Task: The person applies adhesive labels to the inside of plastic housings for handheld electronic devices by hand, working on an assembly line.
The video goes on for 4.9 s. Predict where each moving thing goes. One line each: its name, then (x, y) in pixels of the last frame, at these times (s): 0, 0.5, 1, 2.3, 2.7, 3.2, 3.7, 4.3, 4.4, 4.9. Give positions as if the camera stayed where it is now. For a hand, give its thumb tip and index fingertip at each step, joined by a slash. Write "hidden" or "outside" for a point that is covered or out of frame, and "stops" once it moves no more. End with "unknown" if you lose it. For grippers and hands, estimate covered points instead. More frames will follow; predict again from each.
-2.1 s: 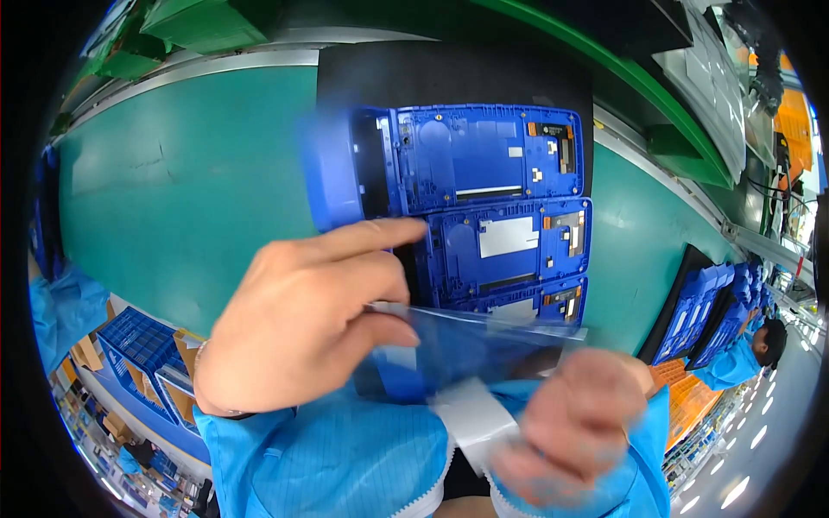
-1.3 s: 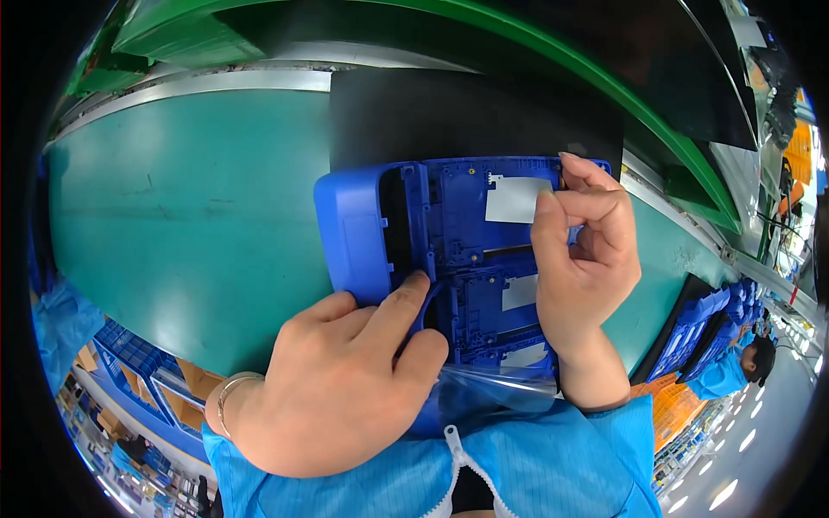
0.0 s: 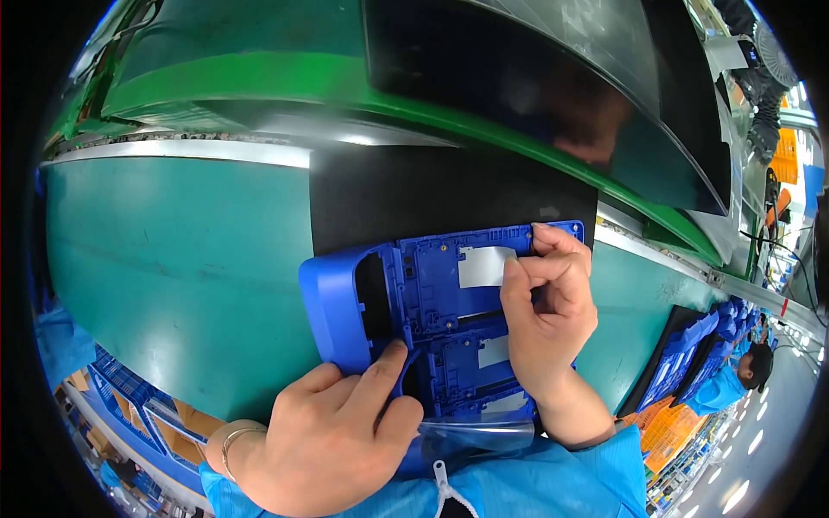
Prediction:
black tray with three blue housings: (451, 324) (451, 324) (479, 334) (668, 385) (686, 404) (701, 393) (710, 386) stops
nearly empty clear backing sheet: (473, 440) (466, 452) (379, 424) (474, 384) (453, 365) (435, 379) (383, 385) (447, 373) (494, 368) (481, 364)
silver adhesive label: (486, 267) (476, 263) (503, 261) (682, 376) (688, 387) (698, 378) hidden hidden hidden hidden
silver adhesive label: hidden hidden hidden hidden hidden hidden (341, 421) (385, 377) (438, 368) (428, 359)
left hand: (409, 440)/(385, 425) (394, 449)/(368, 433) (325, 442)/(312, 425) (457, 402)/(440, 370) (424, 380)/(437, 327) (394, 384)/(385, 366) (319, 428)/(306, 389) (376, 363)/(370, 351) (448, 358)/(436, 346) (446, 353)/(434, 338)
right hand: (510, 269)/(516, 271) (512, 265)/(545, 255) (557, 360)/(567, 313) (644, 399)/(657, 409) (613, 365)/(652, 362) (639, 353)/(675, 350) (649, 354)/(684, 351) (520, 315)/(512, 271) (537, 283)/(512, 253) (471, 340)/(457, 325)

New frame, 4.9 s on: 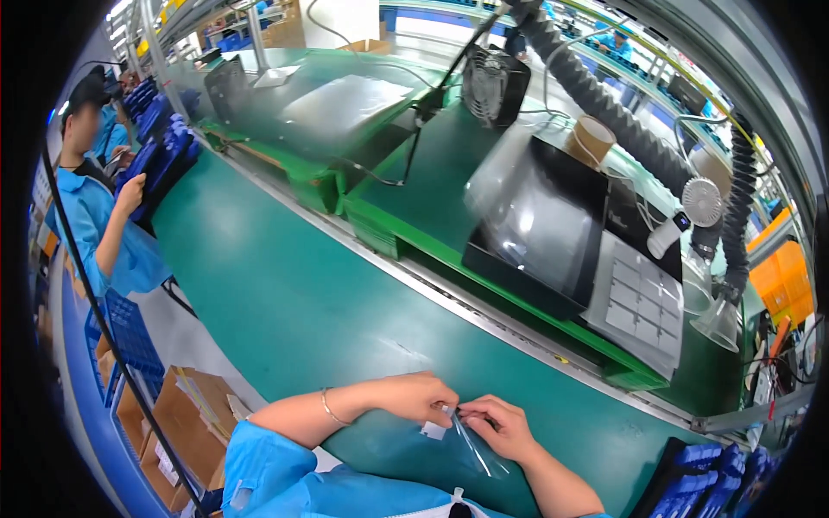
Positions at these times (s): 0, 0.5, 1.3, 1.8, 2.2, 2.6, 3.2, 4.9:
black tray with three blue housings: (149, 171) (149, 171) (149, 171) (149, 171) (158, 263) (169, 281) (215, 348) (474, 410)
nearly empty clear backing sheet: (469, 443) (468, 447) (435, 405) (192, 309) (191, 327) (214, 327) (304, 398) (443, 444)
silver adhesive label: (434, 429) (439, 432) (395, 405) hidden hidden hidden hidden (522, 451)
left hand: (448, 426)/(443, 418) (453, 430)/(445, 416) (393, 397)/(387, 391) (174, 336)/(176, 334) (177, 311)/(178, 306) (188, 327)/(188, 329) (257, 415)/(256, 419) (444, 400)/(439, 383)
right hand: (467, 423)/(461, 410) (477, 419)/(470, 411) (617, 239)/(633, 233) (535, 438)/(545, 419) (518, 446)/(518, 435) (478, 418)/(468, 412) (396, 383)/(395, 366) (540, 464)/(543, 464)

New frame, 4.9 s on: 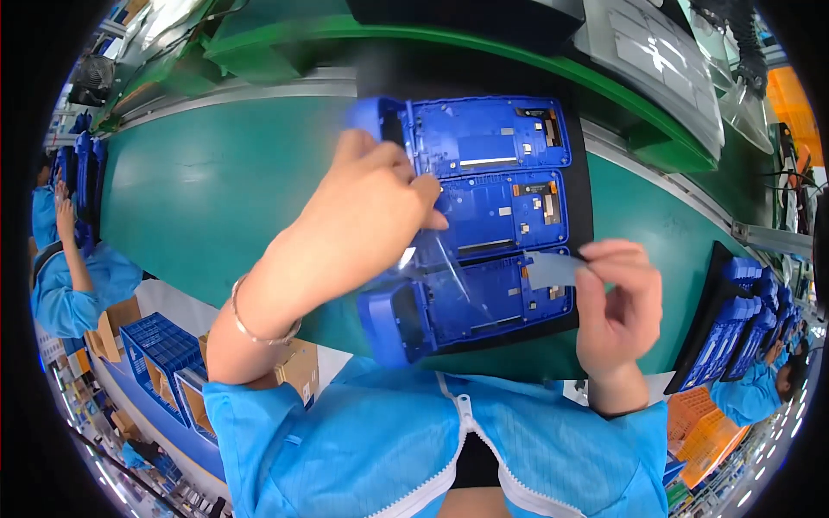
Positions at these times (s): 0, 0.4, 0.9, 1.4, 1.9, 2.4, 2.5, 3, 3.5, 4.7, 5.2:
nearly empty clear backing sheet: (447, 278) (465, 365) (473, 372) (467, 370) (464, 371) (463, 352) (476, 116) outside hidden hidden hidden
clear sheet full of silver labels: (654, 58) (654, 58) (654, 58) (654, 58) (654, 58) (654, 58) (654, 58) (642, 48) (668, 46) (374, 352) (412, 310)
silver adhesive label: (553, 269) (494, 299) (490, 296) (489, 295) (488, 299) (491, 296) (493, 288) stops
silver adhesive label: hidden hidden hidden hidden hidden hidden hidden hidden hidden (444, 314) (472, 265)
left hand: (421, 216)/(404, 193) (414, 383)/(394, 350) (417, 370)/(403, 342) (420, 373)/(398, 341) (420, 378)/(397, 347) (375, 343)/(348, 306) (332, 123)/(325, 127) outside (448, 374)/(472, 340) (439, 350)/(461, 323) (411, 306)/(408, 292)
right hand: (584, 284)/(590, 286) (512, 302)/(516, 298) (507, 296)/(515, 296) (506, 297)/(514, 294) (504, 301)/(512, 297) (541, 284)/(572, 247) (607, 239)/(634, 205) (678, 122)/(676, 101) (720, 101)/(718, 89) (476, 328)/(459, 326) (543, 275)/(552, 277)

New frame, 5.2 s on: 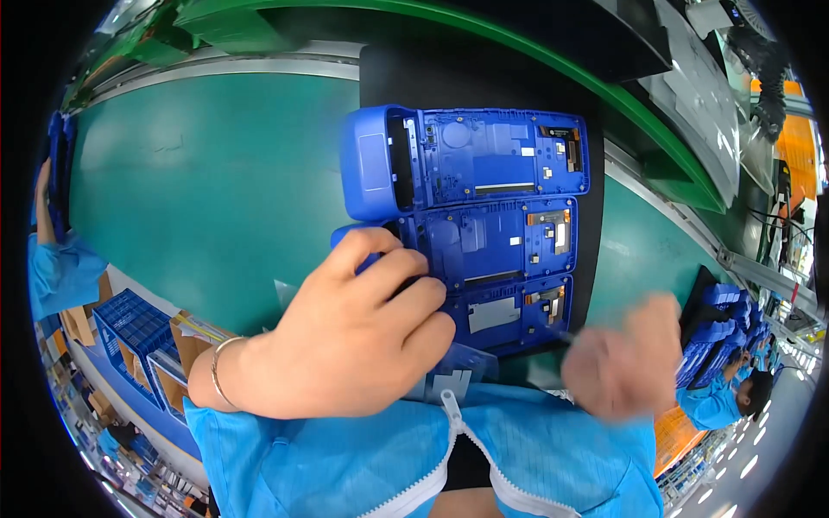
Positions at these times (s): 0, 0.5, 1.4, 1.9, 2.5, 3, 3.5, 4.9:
clear sheet full of silver labels: (421, 363) (421, 323) (424, 322) (427, 318) (439, 332) (423, 362) (370, 397) (445, 294)
silver adhesive label: (476, 299) (490, 235) (483, 233) (484, 232) (484, 233) (495, 234) stops
silver adhesive label: hidden hidden hidden hidden hidden hidden (446, 339) (504, 157)
left hand: (413, 346)/(412, 335) (411, 327)/(400, 315) (412, 330)/(401, 320) (408, 332)/(401, 323) (404, 346)/(393, 325) (428, 352)/(435, 317) (448, 381)/(473, 343) (419, 274)/(417, 266)
right hand: (559, 329)/(570, 335) (512, 232)/(514, 233) (506, 234)/(510, 231) (506, 233)/(510, 233) (518, 237)/(543, 211) (511, 313)/(524, 273) (472, 362)/(461, 362) (524, 147)/(531, 142)

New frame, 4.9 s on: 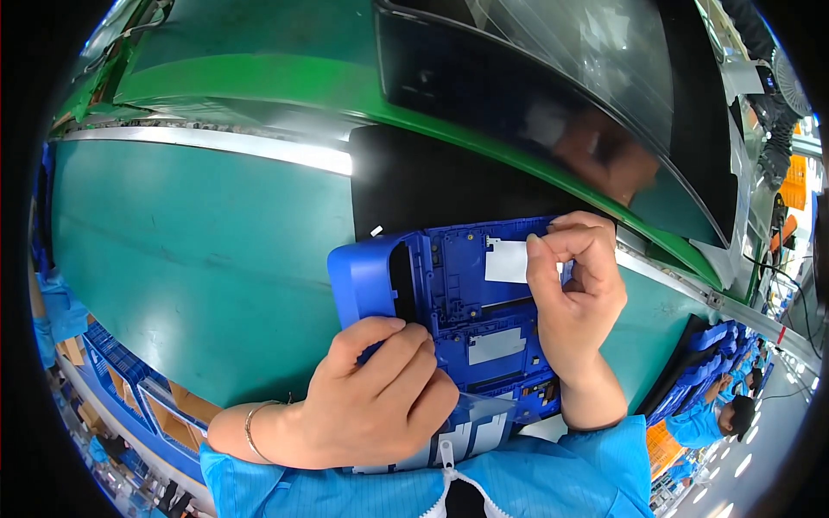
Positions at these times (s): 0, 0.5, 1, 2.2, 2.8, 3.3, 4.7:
black tray with three blue housings: (473, 324) (473, 324) (473, 324) (473, 324) (488, 337) (633, 419) (685, 398)
clear sheet full of silver labels: (453, 434) (457, 433) (458, 431) (441, 437) (382, 434) (518, 459) (509, 390)
silver adhesive label: hidden hidden hidden hidden (457, 416) (575, 450) hidden
silver adhesive label: (496, 344) (496, 344) (496, 344) (496, 344) (469, 343) (623, 411) (683, 401)
silver adhesive label: (510, 262) (508, 259) (505, 261) (505, 255) (514, 265) (671, 395) (692, 409)
left hand: (423, 390)/(422, 389) (423, 393)/(422, 388) (421, 393)/(421, 390) (412, 394)/(412, 391) (313, 414)/(299, 414) (533, 433)/(508, 419) (484, 399)/(468, 377)
right hand: (532, 248)/(541, 248) (531, 244)/(539, 245) (530, 244)/(535, 246) (535, 250)/(567, 232) (547, 355)/(569, 314) (609, 441)/(622, 417) (654, 370)/(682, 358)

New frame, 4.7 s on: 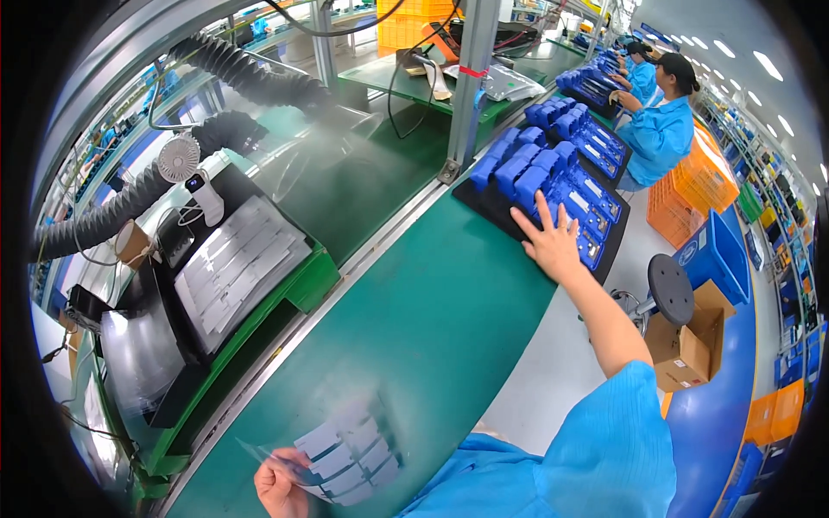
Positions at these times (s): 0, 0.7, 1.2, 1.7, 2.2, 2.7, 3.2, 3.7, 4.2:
black tray with three blue housings: (560, 210) (558, 186) (556, 169) stops
black tray with three blue housings: hidden hidden outside outside (302, 479) (285, 463) stops
clear sheet full of silver labels: (334, 456) outside outside outside (443, 494) outside outside stops
left hand: (278, 472)/(285, 470) outside (192, 515)/(188, 507) outside outside (312, 517)/(297, 509) outside/(305, 510) outside/(305, 508) outside/(312, 510)
right hand: (528, 246)/(515, 212) (542, 193)/(542, 165) (425, 262)/(416, 231) (302, 464)/(282, 447) (337, 421)/(316, 391) (334, 487)/(276, 479) (321, 504)/(300, 512) (320, 504)/(300, 506) (321, 511)/(304, 510)

